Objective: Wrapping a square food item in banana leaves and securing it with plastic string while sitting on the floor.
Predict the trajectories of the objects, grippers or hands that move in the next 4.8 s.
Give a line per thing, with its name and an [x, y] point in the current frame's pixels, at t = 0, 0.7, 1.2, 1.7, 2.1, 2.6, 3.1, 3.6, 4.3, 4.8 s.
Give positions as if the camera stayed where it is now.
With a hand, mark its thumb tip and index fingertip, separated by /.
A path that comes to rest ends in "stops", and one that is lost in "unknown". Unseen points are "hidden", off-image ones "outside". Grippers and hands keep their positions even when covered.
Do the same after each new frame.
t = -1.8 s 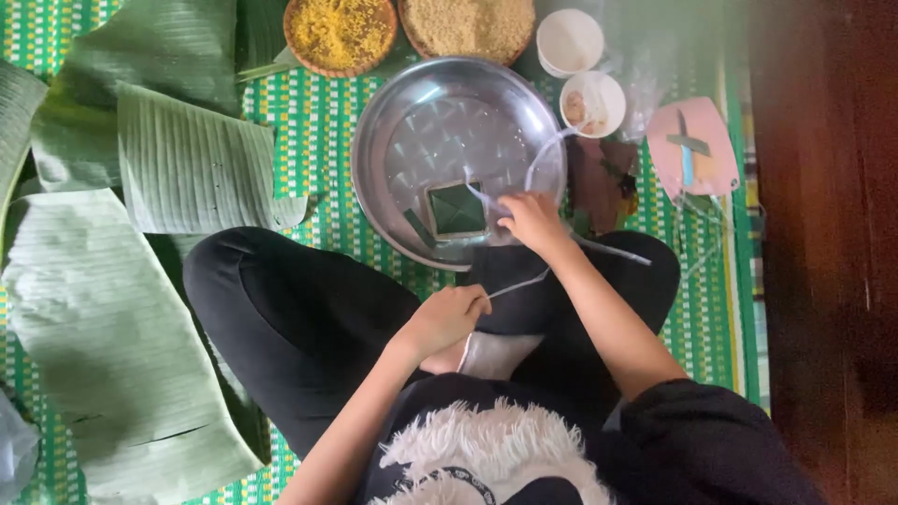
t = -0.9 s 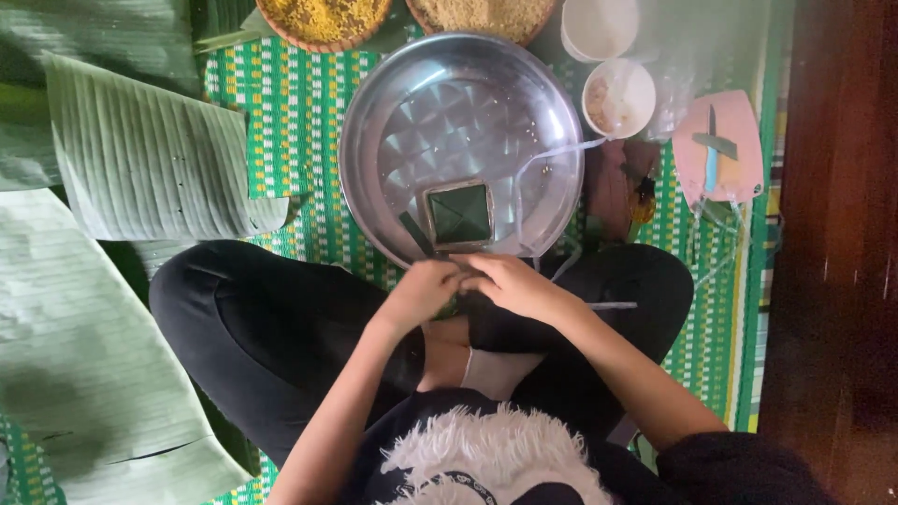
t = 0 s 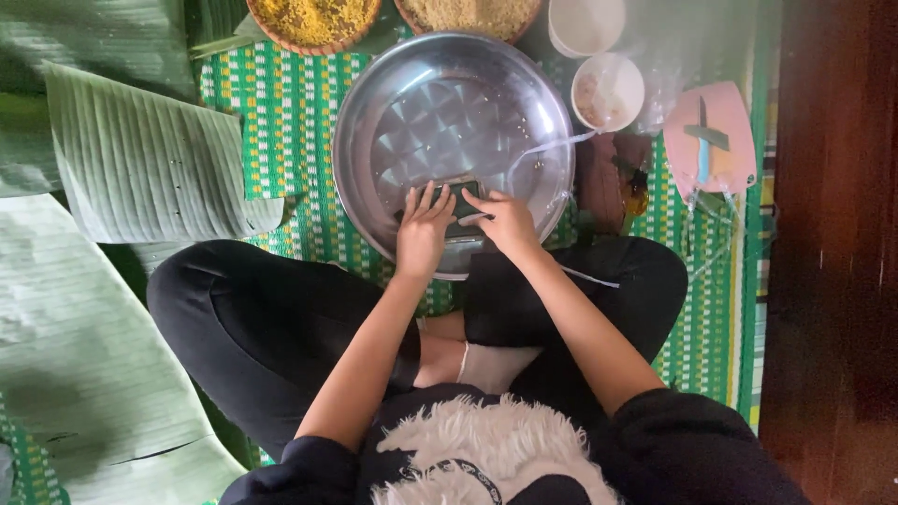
square leaf-wrapped cake in cardboard mold: [460, 205] [462, 200] [462, 203] [462, 212] [474, 228] [489, 255] [488, 259] [492, 271] stops
translucent plastic string: [578, 274] [578, 274] [578, 274] [573, 277] [562, 248] [548, 279] [636, 291] [624, 300] [609, 300] [607, 324]
left hand: [452, 217]/[454, 194] [461, 205]/[428, 197] [462, 203]/[429, 192] [468, 213]/[448, 208] [471, 227]/[459, 210] [482, 245]/[474, 227] [489, 247]/[470, 226] [503, 261]/[469, 240] [505, 265]/[467, 242] [512, 269]/[472, 242]
right hand: [475, 222]/[463, 197] [465, 207]/[467, 197] [465, 204]/[475, 191] [517, 177]/[496, 175] [557, 186]/[549, 179] [519, 207]/[540, 232] [545, 213]/[530, 203] [509, 233]/[507, 238] [497, 248]/[496, 251] [502, 243]/[501, 243]

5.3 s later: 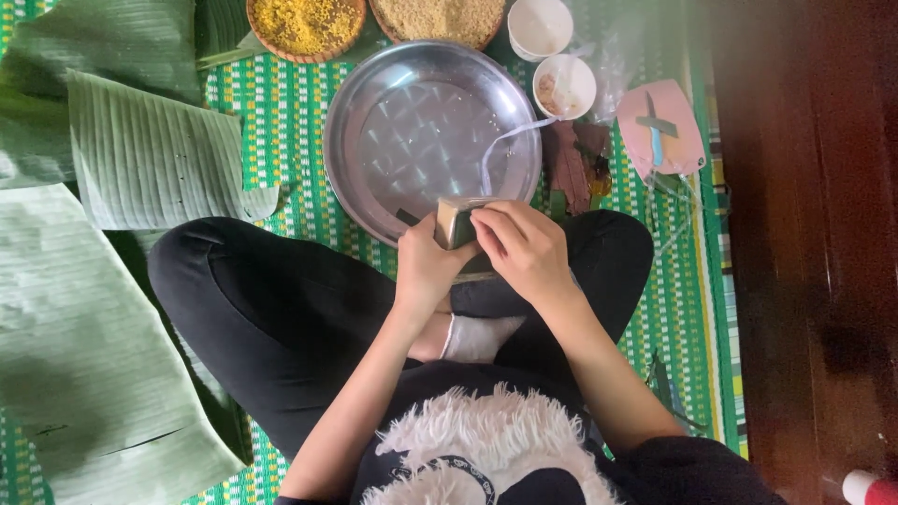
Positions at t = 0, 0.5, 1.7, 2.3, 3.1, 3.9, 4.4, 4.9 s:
square leaf-wrapped cake in cardboard mold: [463, 234] [462, 233] [469, 211] [467, 214] [478, 215] [475, 234] [474, 238] [473, 243]
translucent plastic string: [572, 278] hidden [493, 221] [495, 228] [497, 235] [574, 257] [491, 307] [489, 312]
left hand: [487, 245]/[447, 223] [484, 240]/[444, 222] [474, 237]/[443, 209] [475, 237]/[442, 213] [467, 236]/[463, 201] [489, 249]/[460, 230] [494, 253]/[459, 233] [490, 257]/[455, 232]
right hand: [472, 212]/[473, 214] [473, 219]/[469, 217] [484, 221]/[486, 216] [483, 223]/[483, 215] [502, 229]/[498, 230] [469, 234]/[476, 222] [481, 220]/[472, 216] [472, 235]/[474, 223]

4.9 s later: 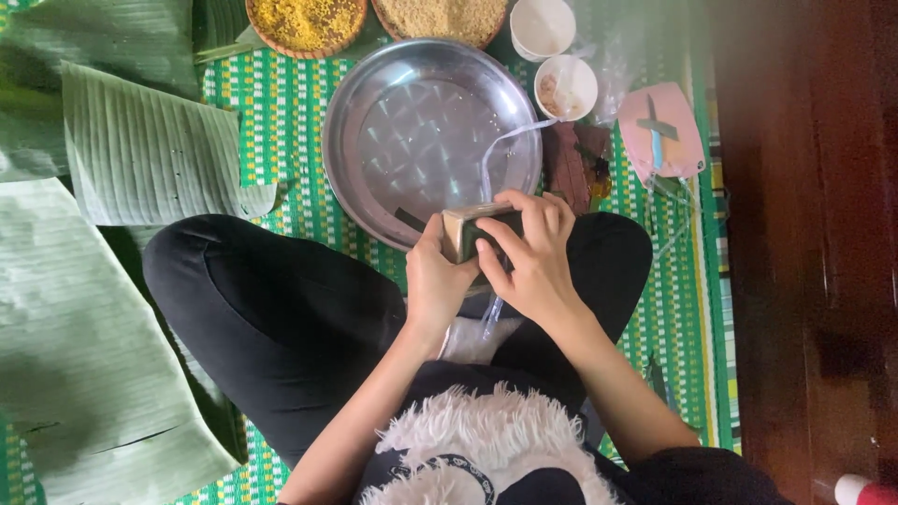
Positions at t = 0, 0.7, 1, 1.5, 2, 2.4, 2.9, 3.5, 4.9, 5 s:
square leaf-wrapped cake in cardboard mold: [477, 241] [482, 250] [496, 259] [499, 263] [497, 259] [498, 248] [512, 261] [482, 228] [442, 231] [442, 231]
translucent plastic string: [492, 311] [498, 274] [497, 270] [500, 274] [491, 275] [489, 289] [482, 287] [474, 286] [444, 212] [444, 212]
left hand: [494, 256]/[459, 230] [509, 257]/[460, 212] [504, 275]/[474, 220] [503, 279]/[484, 224] [496, 269]/[480, 225] [495, 259]/[473, 219] [466, 265]/[506, 227] [481, 244]/[460, 198] [448, 225]/[423, 218] [450, 227]/[422, 218]
right hand: [477, 234]/[479, 221] [502, 224]/[483, 211] [503, 228]/[492, 215] [502, 230]/[492, 213] [493, 242]/[489, 212] [488, 252]/[493, 214] [537, 261]/[534, 245] [489, 234]/[495, 188] [455, 215]/[451, 211] [451, 216]/[452, 211]

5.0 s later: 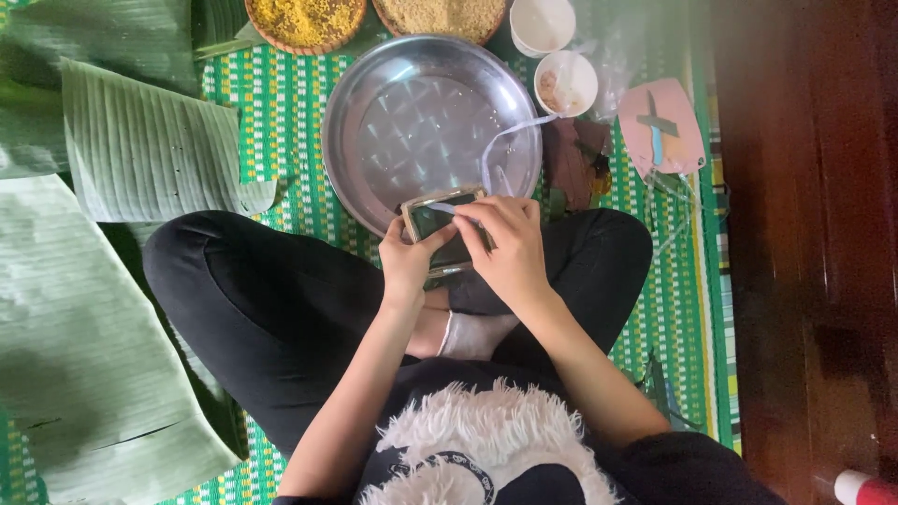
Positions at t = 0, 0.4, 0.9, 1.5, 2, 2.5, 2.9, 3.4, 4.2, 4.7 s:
square leaf-wrapped cake in cardboard mold: [443, 230] [458, 220] [478, 223] [506, 246] [498, 243] [470, 250] [464, 251] [449, 240] [420, 232] [414, 225]
translucent plastic string: [446, 210] [474, 288] hidden hidden hidden [473, 285] [491, 286] [493, 281] [479, 266] [504, 266]
left hand: [452, 226]/[423, 217] [460, 236]/[418, 200] [462, 245]/[445, 205] [476, 267]/[472, 212] [482, 274]/[461, 202] [468, 245]/[440, 202] [466, 232]/[431, 197] [457, 223]/[431, 201] [427, 221]/[400, 215] [422, 214]/[404, 216]
right hand: [453, 215]/[454, 209] [455, 223]/[465, 215] [511, 214]/[485, 202] [545, 235]/[527, 250] [532, 216]/[520, 229] [479, 231]/[482, 206] [504, 197]/[484, 181] [462, 229]/[467, 209] [464, 229]/[470, 212] [513, 191]/[511, 183]

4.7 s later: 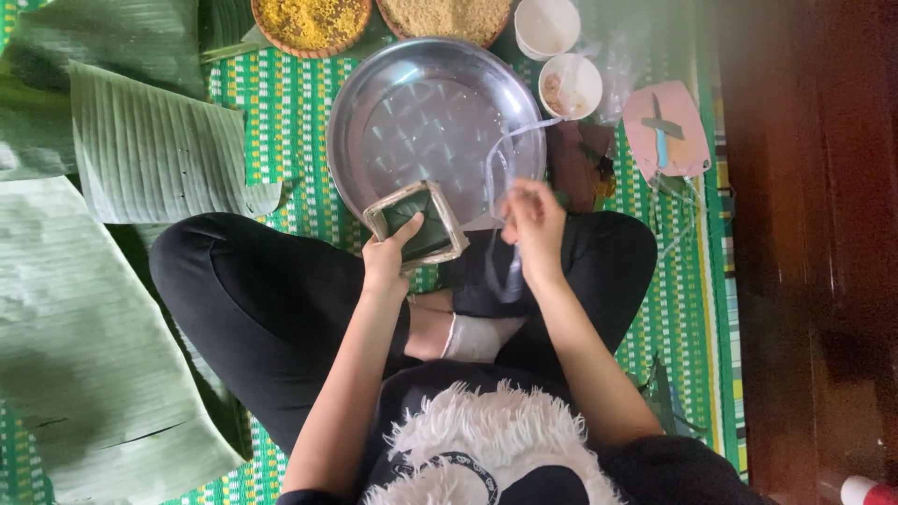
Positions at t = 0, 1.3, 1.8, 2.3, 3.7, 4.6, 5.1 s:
square leaf-wrapped cake in cardboard mold: [415, 226] [420, 230] [442, 228] [437, 235] [447, 221] [476, 283] [457, 267]
translucent plastic string: [505, 267] [484, 239] [508, 261] [440, 254] [445, 265] [430, 281] [402, 285]
left hand: [423, 215]/[405, 217] [424, 222]/[399, 223] [436, 232]/[423, 230] [442, 225]/[425, 219] [447, 220]/[427, 208] [456, 278]/[464, 255] [432, 264]/[445, 236]
right hand: [514, 193]/[511, 184] [456, 237]/[460, 250] [420, 228]/[423, 221] [453, 250]/[443, 231] [485, 246]/[487, 241] [492, 221]/[489, 217] [519, 206]/[513, 202]

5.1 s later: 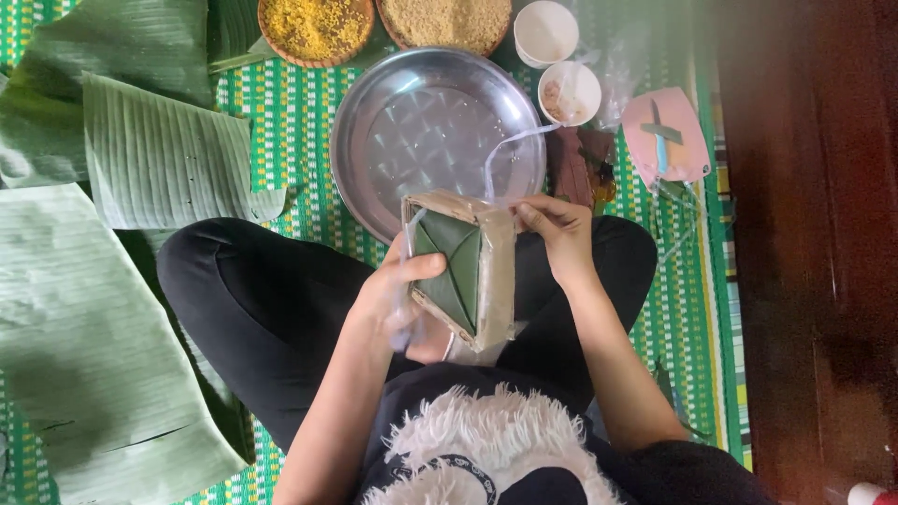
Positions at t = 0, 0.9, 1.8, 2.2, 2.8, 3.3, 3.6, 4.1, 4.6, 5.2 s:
square leaf-wrapped cake in cardboard mold: [457, 269] [311, 295] [389, 192] [401, 188] [437, 186] [441, 180] [434, 180] [416, 179] [438, 189] [392, 182]
translucent plastic string: [404, 288] [471, 220] [521, 198] [515, 214] [346, 214] [343, 211] [339, 209] [332, 203] [354, 248] [315, 235]
left hand: [433, 266]/[446, 238] [368, 244]/[355, 236] [394, 209]/[430, 173] [384, 196]/[405, 185] [437, 190]/[420, 187] [446, 183]/[420, 173] [436, 183]/[414, 173] [404, 169]/[417, 176] [452, 210]/[418, 182] [405, 188]/[406, 185]
right hand: [520, 208]/[514, 204] [605, 227]/[596, 233] [700, 230]/[708, 231] [696, 237]/[704, 238] [512, 226]/[496, 226] [470, 234]/[466, 234] [477, 230]/[469, 229] [503, 200]/[500, 207] [452, 210]/[469, 226] [496, 204]/[489, 182]

